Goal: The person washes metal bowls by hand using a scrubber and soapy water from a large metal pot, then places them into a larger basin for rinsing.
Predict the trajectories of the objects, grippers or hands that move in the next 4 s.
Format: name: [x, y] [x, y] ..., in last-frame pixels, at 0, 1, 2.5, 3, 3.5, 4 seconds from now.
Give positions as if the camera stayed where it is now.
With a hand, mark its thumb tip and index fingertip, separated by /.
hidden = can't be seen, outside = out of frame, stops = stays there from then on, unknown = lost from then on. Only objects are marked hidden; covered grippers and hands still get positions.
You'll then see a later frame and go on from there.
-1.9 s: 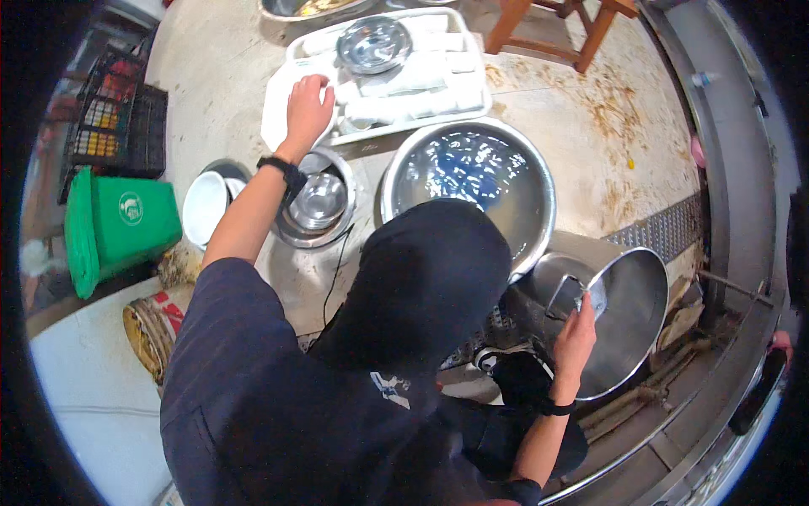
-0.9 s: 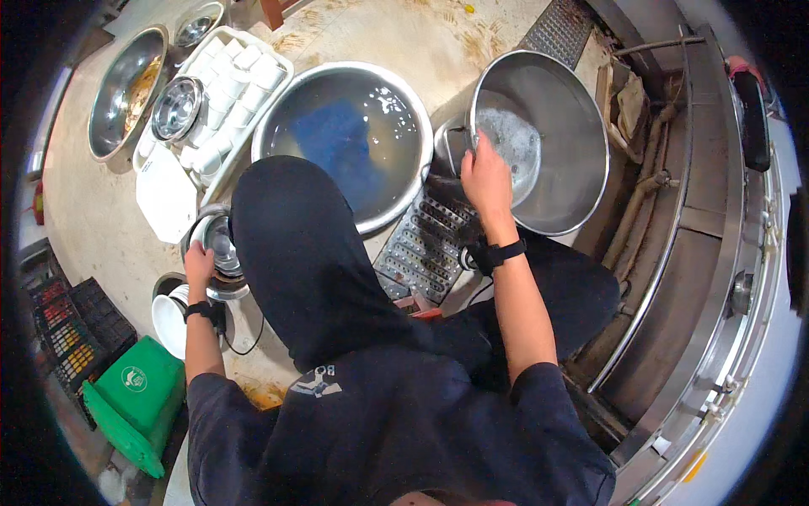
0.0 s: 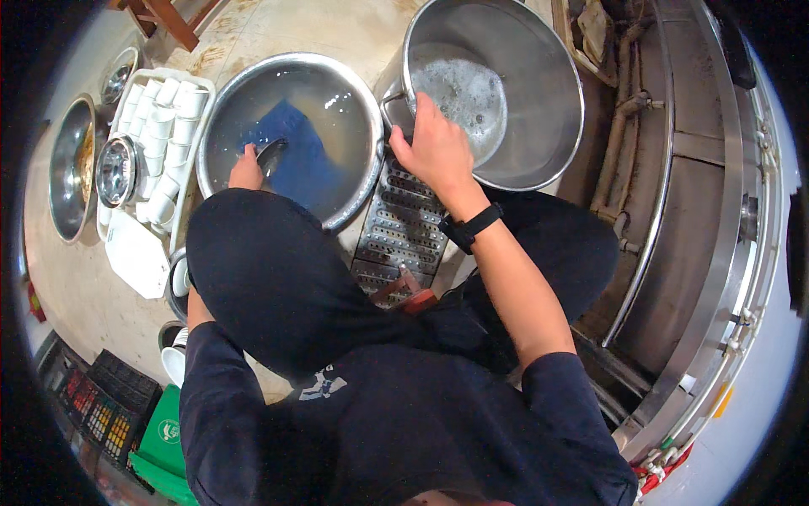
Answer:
small steel bowl: [269, 157] [241, 92] [427, 122] [465, 63] [486, 67] [463, 58]
silver mesh scrubbing cloth: hidden hidden hidden [483, 113] [490, 133] [480, 132]
left hand: [252, 163]/[250, 155] [209, 117]/[220, 84] [369, 64]/[372, 31] [397, 63]/[398, 28] [467, 72]/[453, 74] [436, 65]/[438, 24]
right hand: [396, 130]/[421, 102] [391, 122]/[417, 95] [449, 120]/[451, 120] [488, 78]/[480, 75] [501, 93]/[488, 92] [500, 95]/[486, 94]

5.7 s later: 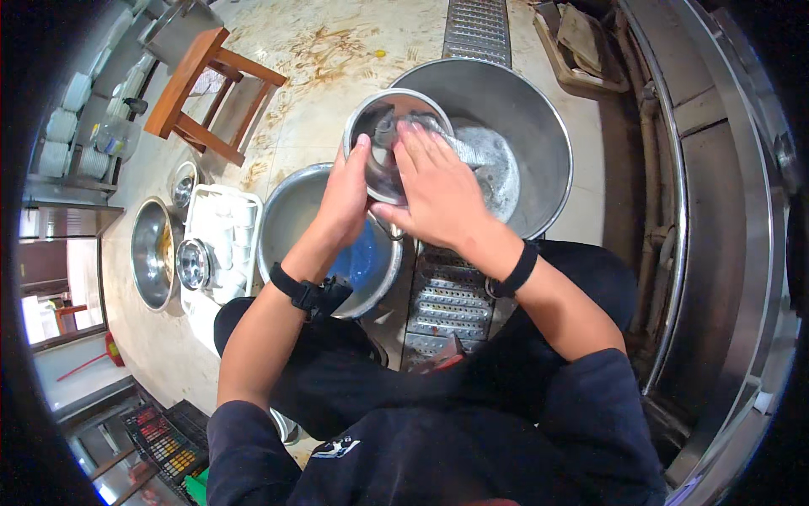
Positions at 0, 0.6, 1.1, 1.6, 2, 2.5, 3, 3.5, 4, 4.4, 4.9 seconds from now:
small steel bowl: [396, 143] [389, 143] [394, 152] [388, 150] [387, 153] [386, 162] [372, 145] [385, 140] [387, 154] [381, 151] [378, 159]
silver mesh scrubbing cloth: [417, 133] [409, 143] [406, 146] [393, 173] [403, 185] [398, 186] [388, 172] [401, 172] [387, 192] [385, 188] [382, 182]
left hand: [367, 133]/[388, 132] [357, 137]/[377, 135] [360, 143]/[376, 135] [345, 136]/[371, 134] [346, 149]/[371, 156] [363, 148]/[376, 151] [339, 151]/[358, 148] [374, 158]/[386, 161] [356, 162]/[375, 168] [378, 169]/[376, 165] [348, 167]/[370, 167]
right hand: [373, 213]/[401, 144] [375, 228]/[407, 153] [375, 220]/[401, 149] [372, 244]/[387, 174] [383, 243]/[377, 183] [407, 206]/[397, 186] [403, 206]/[379, 176] [402, 203]/[391, 190] [395, 233]/[374, 201] [391, 210]/[379, 195] [405, 208]/[388, 185]

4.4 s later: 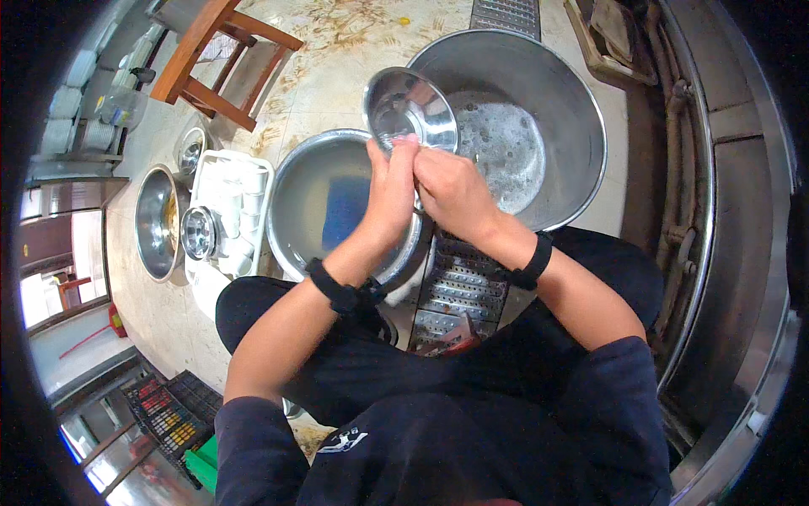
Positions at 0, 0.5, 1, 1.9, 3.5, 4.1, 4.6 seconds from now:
small steel bowl: [410, 116] [405, 126] [409, 118] [418, 132] [455, 151] [449, 174] [417, 137]
silver mesh scrubbing cloth: [411, 156] [408, 150] [409, 150] [414, 129] [415, 116] [438, 111] [444, 155]
left hand: [406, 135]/[401, 131] [371, 132]/[395, 134] [374, 131]/[393, 135] [396, 155]/[417, 157] [416, 174]/[414, 156] [413, 174]/[422, 150] [378, 140]/[375, 111]
right hand: [417, 180]/[404, 163] [432, 179]/[415, 154] [428, 174]/[417, 157] [410, 194]/[401, 139] [428, 168]/[414, 132] [464, 125]/[440, 96] [464, 140]/[457, 113]

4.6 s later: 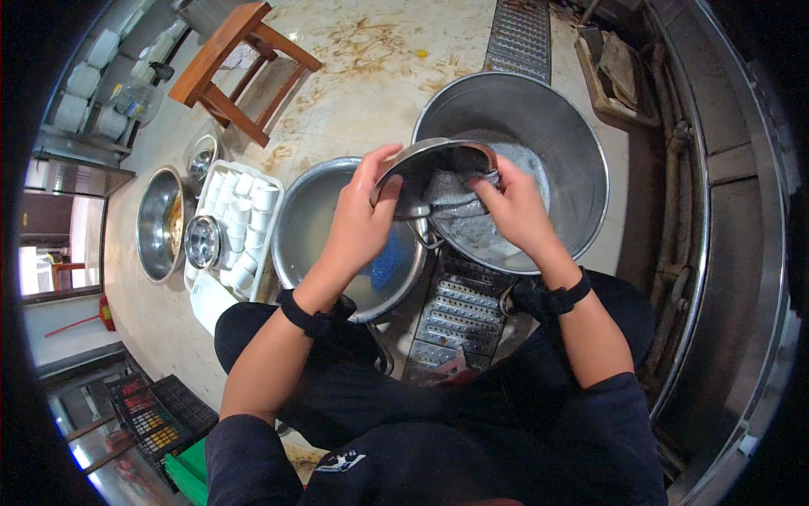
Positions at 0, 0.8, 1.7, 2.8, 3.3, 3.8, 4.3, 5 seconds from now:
small steel bowl: [434, 177] [421, 205] [403, 194] [377, 149] [415, 171] [405, 175] [412, 169] [405, 175]
silver mesh scrubbing cloth: [456, 196] [420, 150] [417, 134] [387, 165] [422, 138] [437, 130] [399, 170] [384, 176]
left hand: [397, 177]/[396, 149] [407, 153]/[421, 157] [366, 152]/[386, 163] [337, 143]/[353, 142] [371, 168]/[386, 169] [364, 172]/[378, 167] [363, 157]/[384, 148] [357, 156]/[386, 161]
right hand: [476, 183]/[471, 156] [426, 210]/[411, 194] [411, 218]/[404, 163] [393, 252]/[386, 187] [411, 228]/[421, 147] [405, 204]/[429, 131] [393, 257]/[394, 180] [383, 267]/[377, 197]

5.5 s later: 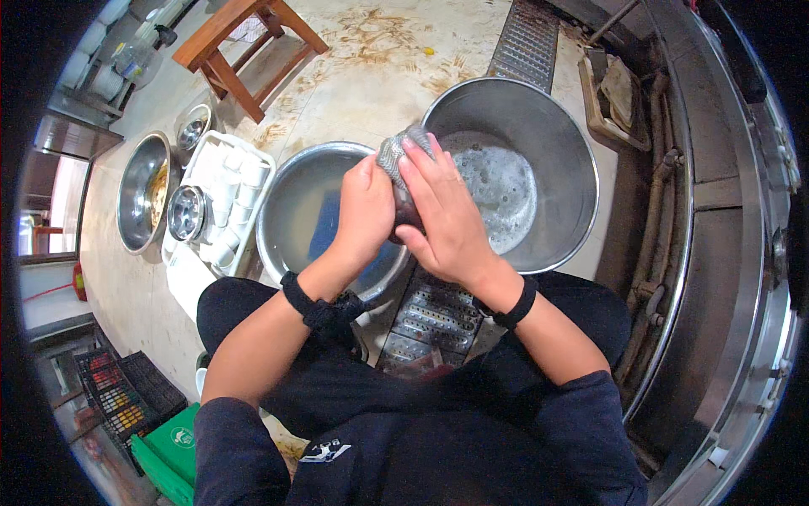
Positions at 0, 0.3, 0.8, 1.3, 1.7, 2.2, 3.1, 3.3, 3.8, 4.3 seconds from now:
small steel bowl: [407, 187] [388, 154] [375, 136] [332, 212] [337, 234] [333, 219] [347, 227] [351, 197] [219, 128] [181, 218]
silver mesh scrubbing cloth: [404, 151] [435, 161] [451, 193] [444, 188] [440, 201] [434, 197] [431, 199] [430, 196] [447, 185] [424, 211]
left hand: [379, 145]/[397, 168] [340, 121]/[366, 134] [309, 104]/[330, 104] [335, 219]/[327, 208] [354, 244]/[351, 236] [302, 212]/[312, 215] [350, 210]/[340, 219] [335, 174]/[340, 187] [218, 130]/[215, 124] [191, 222]/[193, 217]
right hand: [393, 231]/[406, 157] [425, 200]/[440, 154] [453, 188]/[449, 172] [452, 198]/[451, 183] [451, 212]/[447, 200] [447, 205]/[443, 193] [445, 207]/[442, 196] [445, 206]/[441, 192] [463, 200]/[460, 187] [440, 218]/[433, 190]

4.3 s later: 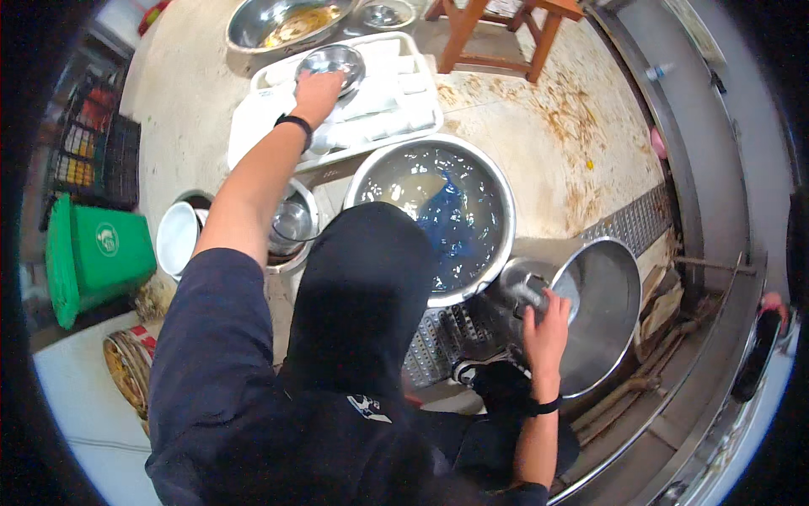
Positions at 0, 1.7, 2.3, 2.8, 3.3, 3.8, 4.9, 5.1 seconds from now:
small steel bowl: [289, 221] [289, 221] [289, 223] [278, 215] [466, 52] [621, 242] [576, 296] [566, 289]
silver mesh scrubbing cloth: [527, 295] [533, 289] [532, 289] [531, 289] [547, 294] [572, 301] [582, 282] [615, 295]
left hand: [332, 82]/[336, 80] [273, 221]/[268, 206] [273, 213]/[269, 202] [260, 201]/[260, 196] [419, 23]/[431, 11] [603, 216]/[634, 228] [582, 252]/[603, 259] [578, 255]/[601, 262]

